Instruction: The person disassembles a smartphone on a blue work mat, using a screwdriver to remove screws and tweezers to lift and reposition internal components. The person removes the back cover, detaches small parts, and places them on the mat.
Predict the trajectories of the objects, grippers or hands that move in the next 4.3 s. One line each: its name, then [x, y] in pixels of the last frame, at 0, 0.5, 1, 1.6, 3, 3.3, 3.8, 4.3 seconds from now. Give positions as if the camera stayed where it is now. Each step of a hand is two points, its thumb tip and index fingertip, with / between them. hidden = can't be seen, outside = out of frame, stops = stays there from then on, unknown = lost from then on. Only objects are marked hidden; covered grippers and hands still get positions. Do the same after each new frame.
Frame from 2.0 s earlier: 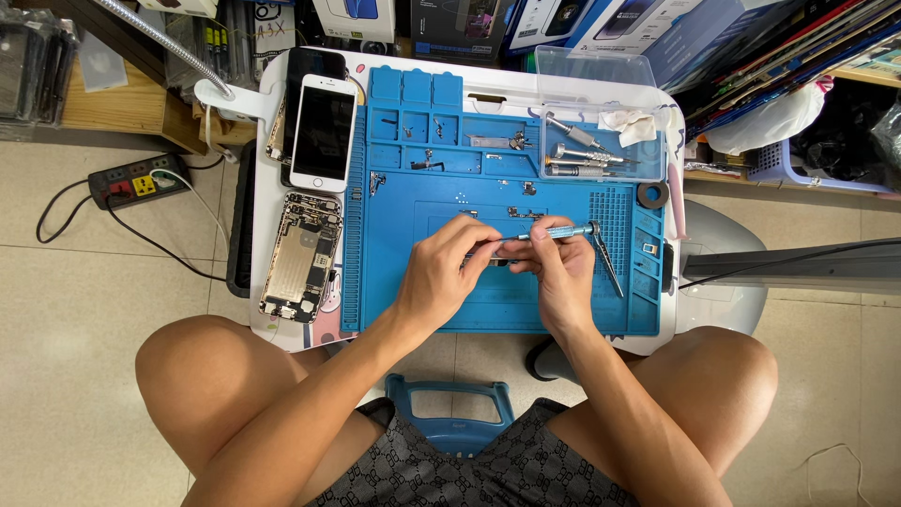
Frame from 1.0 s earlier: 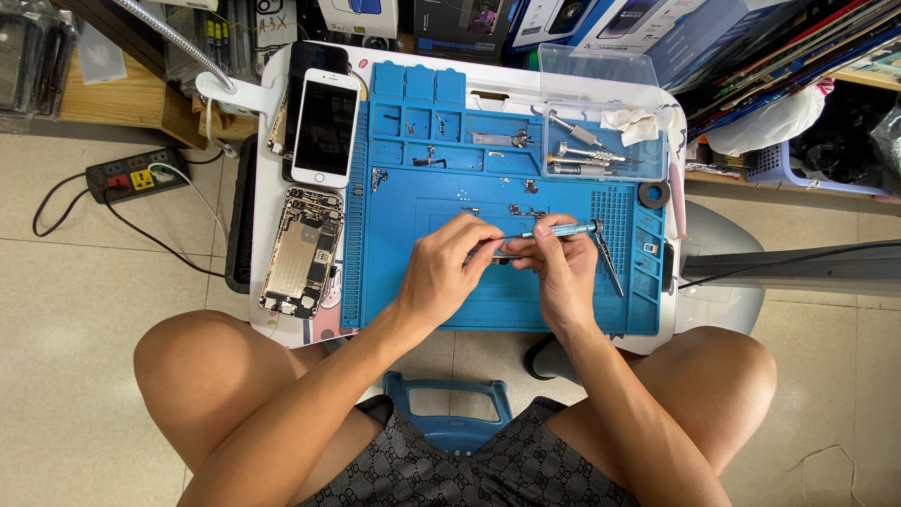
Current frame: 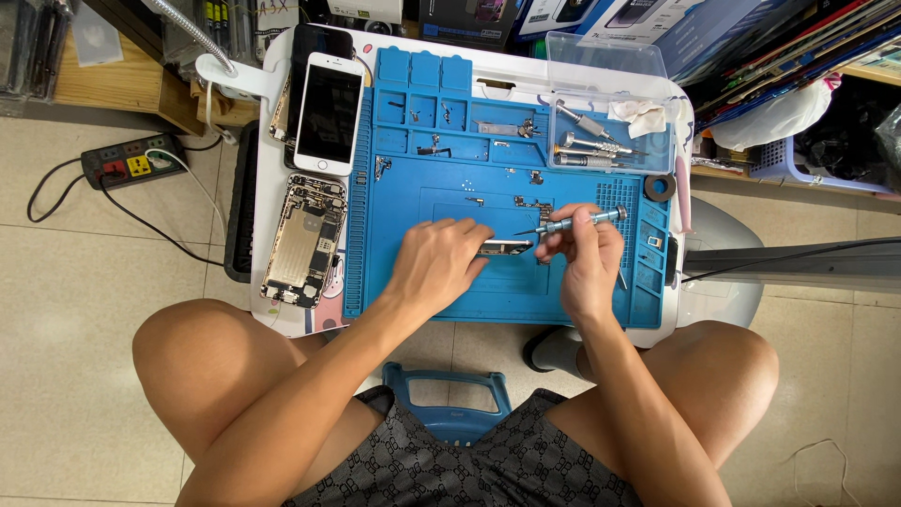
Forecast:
blue precision screwdriver: [574, 223] [565, 245] [537, 248] [535, 249] [532, 248] [534, 248] [559, 238] [554, 230]
left hand: [481, 259]/[486, 237] [486, 257]/[481, 240] [482, 255]/[481, 242] [482, 252]/[480, 240] [484, 252]/[476, 242] [483, 253]/[476, 244] [486, 260]/[480, 241] [502, 250]/[506, 235]
right hand: [585, 210]/[555, 220] [563, 228]/[556, 242] [517, 238]/[523, 249] [515, 238]/[520, 250] [511, 239]/[518, 248] [512, 238]/[520, 249] [573, 216]/[559, 235] [580, 211]/[561, 225]

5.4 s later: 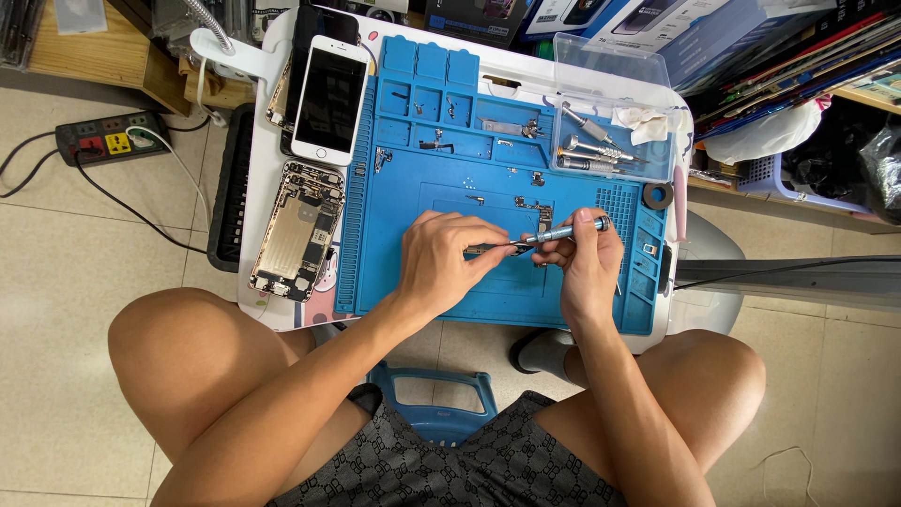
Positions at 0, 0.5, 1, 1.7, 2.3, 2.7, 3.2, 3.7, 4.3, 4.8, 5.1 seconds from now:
blue precision screwdriver: [563, 232] [564, 231] [563, 247] [545, 253] [542, 252] [539, 251] [538, 251] [537, 251] [529, 249] [528, 249] [521, 247]
left hand: [502, 244]/[507, 244] [489, 257]/[498, 234] [486, 254]/[486, 239] [483, 254]/[487, 242] [480, 255]/[486, 242] [481, 254]/[485, 241] [481, 253]/[485, 242] [484, 254]/[485, 241] [484, 249]/[482, 244] stops
right hand: [586, 215]/[567, 226] [588, 215]/[568, 226] [559, 230]/[560, 242] [523, 239]/[530, 251] [521, 239]/[528, 250] [520, 240]/[526, 249] [517, 240]/[525, 250] [516, 241]/[524, 249] [519, 238]/[518, 234] stops

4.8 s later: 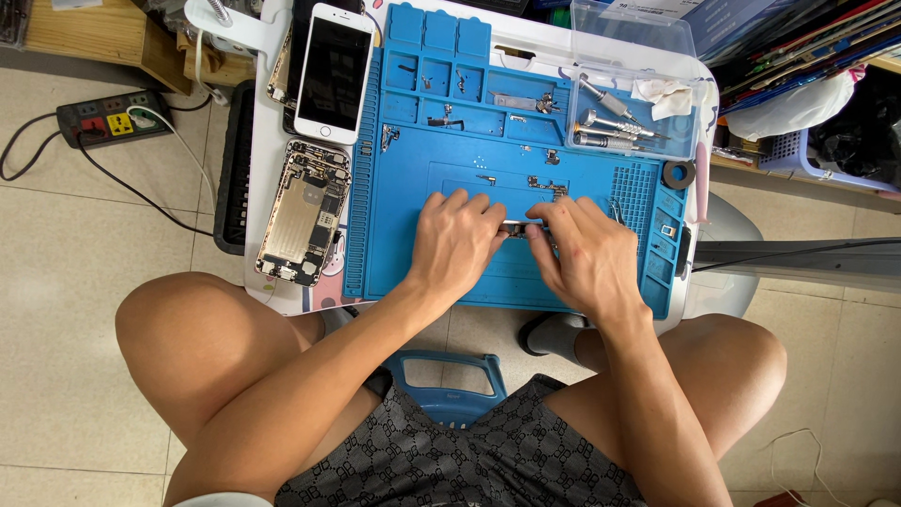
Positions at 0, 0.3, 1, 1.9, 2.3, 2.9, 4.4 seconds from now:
blue precision screwdriver: [543, 232] [536, 230] [529, 227] [523, 231] stops

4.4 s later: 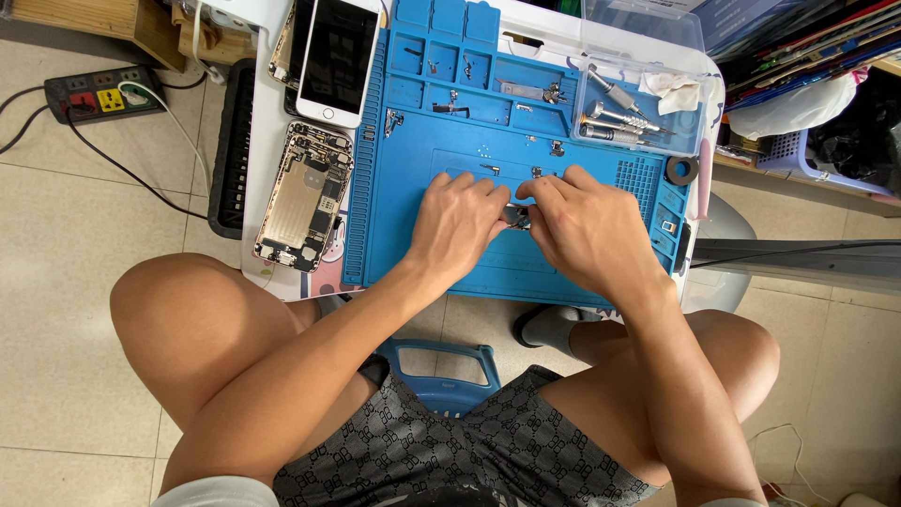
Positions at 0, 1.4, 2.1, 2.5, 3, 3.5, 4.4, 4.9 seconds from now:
blue precision screwdriver: [528, 220] [527, 219] [527, 219] [527, 219] [529, 220] [566, 221] [535, 221] [528, 219]
left hand: [498, 223]/[499, 206] [500, 222]/[499, 206] [496, 222]/[496, 210] [499, 217]/[493, 211] [493, 218]/[496, 210] [490, 216]/[500, 207] [491, 204]/[501, 204] [493, 204]/[498, 206]
right hand: [531, 205]/[530, 197] [532, 205]/[529, 196] [533, 205]/[534, 199] [533, 204]/[531, 196] [536, 202]/[535, 194] [551, 212]/[555, 196] [524, 213]/[523, 204] [520, 216]/[522, 209]

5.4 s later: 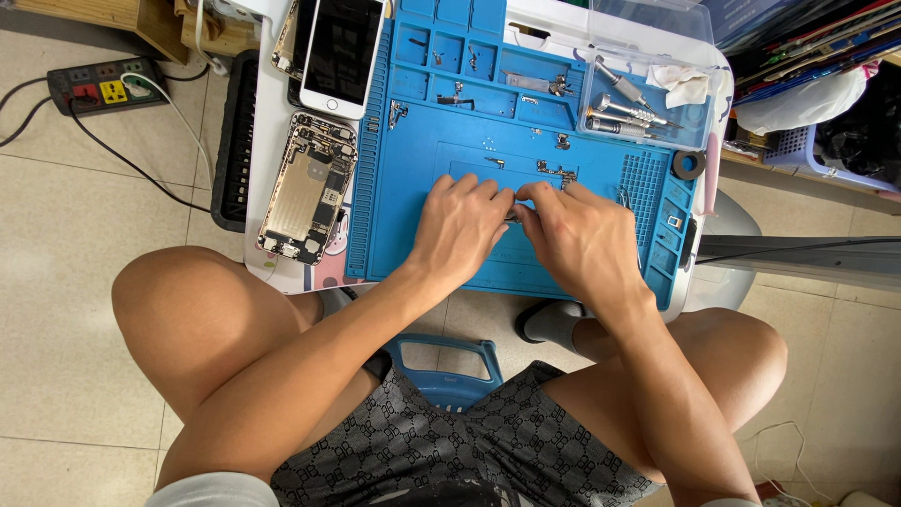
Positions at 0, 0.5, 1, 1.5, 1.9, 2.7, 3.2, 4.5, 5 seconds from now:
blue precision screwdriver: [529, 213] [550, 218] [640, 220] [585, 224] [584, 226] [577, 224] stops
left hand: [504, 222]/[507, 203] [503, 212]/[503, 209] [492, 218]/[504, 210] [513, 228]/[519, 205] [519, 162]/[525, 161] [556, 103]/[557, 108] [560, 98]/[561, 110] [562, 100]/[558, 103] [588, 125]/[579, 139]
right hand: [526, 203]/[529, 199] [537, 209]/[537, 200] [705, 175]/[659, 202] [566, 214]/[561, 213] [571, 223]/[568, 225] [571, 222]/[571, 230] [571, 229]/[572, 237] [568, 228]/[569, 235] [567, 227]/[566, 229]

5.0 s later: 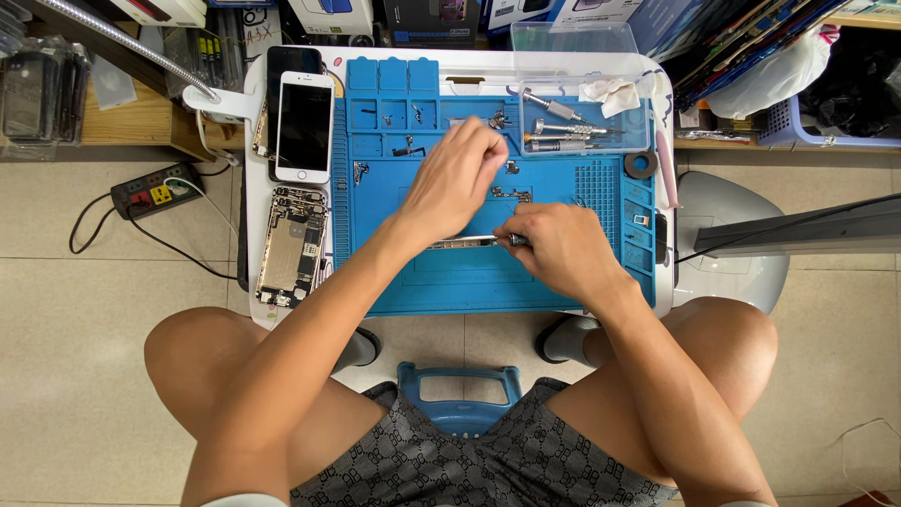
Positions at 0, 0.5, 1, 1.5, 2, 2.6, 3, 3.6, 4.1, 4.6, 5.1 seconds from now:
blue precision screwdriver: [517, 239] [517, 240] [547, 179] [519, 202] stops
left hand: [500, 153]/[499, 165] [448, 213]/[453, 219] [445, 204]/[453, 210] [445, 204]/[455, 210] [449, 206]/[457, 208] [457, 211]/[462, 203] stops
right hand: [510, 243]/[510, 245] [503, 241]/[500, 241] [584, 168]/[524, 179] [492, 194]/[489, 198] stops

